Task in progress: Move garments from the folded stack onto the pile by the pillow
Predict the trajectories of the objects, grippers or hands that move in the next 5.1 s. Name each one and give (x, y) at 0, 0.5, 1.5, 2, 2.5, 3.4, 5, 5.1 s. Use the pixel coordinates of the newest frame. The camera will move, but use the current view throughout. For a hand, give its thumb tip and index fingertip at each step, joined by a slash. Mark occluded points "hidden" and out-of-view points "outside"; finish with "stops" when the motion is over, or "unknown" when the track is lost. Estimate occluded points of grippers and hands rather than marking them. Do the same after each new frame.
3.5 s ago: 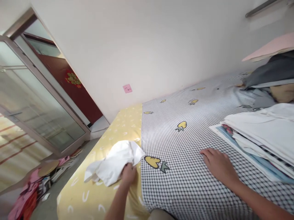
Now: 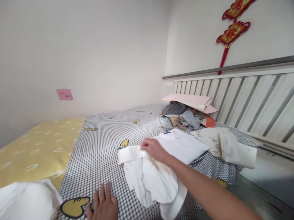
off-white ruffled blouse: (152, 176) (155, 177) (155, 177) (155, 177) (158, 188) (69, 203) hidden hidden
white shirt with blue label: (185, 145) (185, 147) (181, 145) (123, 141) (92, 181) (92, 158) hidden hidden
right hand: (145, 150)/(144, 153) (172, 143)/(167, 135) (170, 171)/(165, 156) (79, 160)/(80, 156) (139, 180)/(132, 171) (140, 176)/(137, 166) (143, 176)/(141, 170) (143, 176)/(141, 170)

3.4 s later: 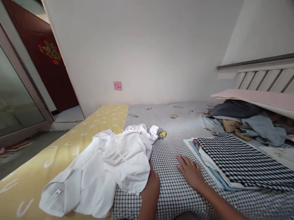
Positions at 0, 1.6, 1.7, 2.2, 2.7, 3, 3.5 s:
white collared garment: (87, 183) (87, 183) (87, 183) (87, 183) (87, 183) (87, 183) (94, 184)
off-white ruffled blouse: (128, 159) hidden hidden hidden hidden (59, 168) (59, 168)
white shirt with blue label: (140, 134) hidden hidden hidden hidden (103, 143) (97, 144)
right hand: (178, 164)/(175, 155) (181, 166)/(178, 161) stops

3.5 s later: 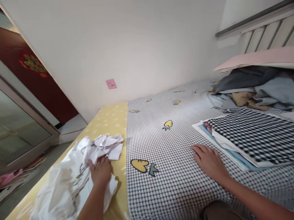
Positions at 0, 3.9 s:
white collared garment: (108, 189) (108, 162)
white shirt with blue label: (102, 150) (109, 143)
cream-white top: (223, 141) (257, 132)
left hand: (104, 163)/(107, 158) (149, 171)/(149, 158)
right hand: (195, 153)/(191, 148) (248, 125)/(240, 124)

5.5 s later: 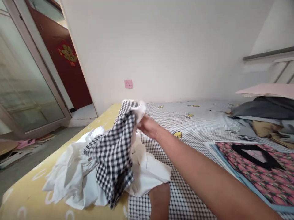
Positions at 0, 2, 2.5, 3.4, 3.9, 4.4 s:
right hand: (135, 117)/(132, 113) (192, 170)/(188, 163) (192, 170)/(188, 163) (192, 168)/(188, 162) stops

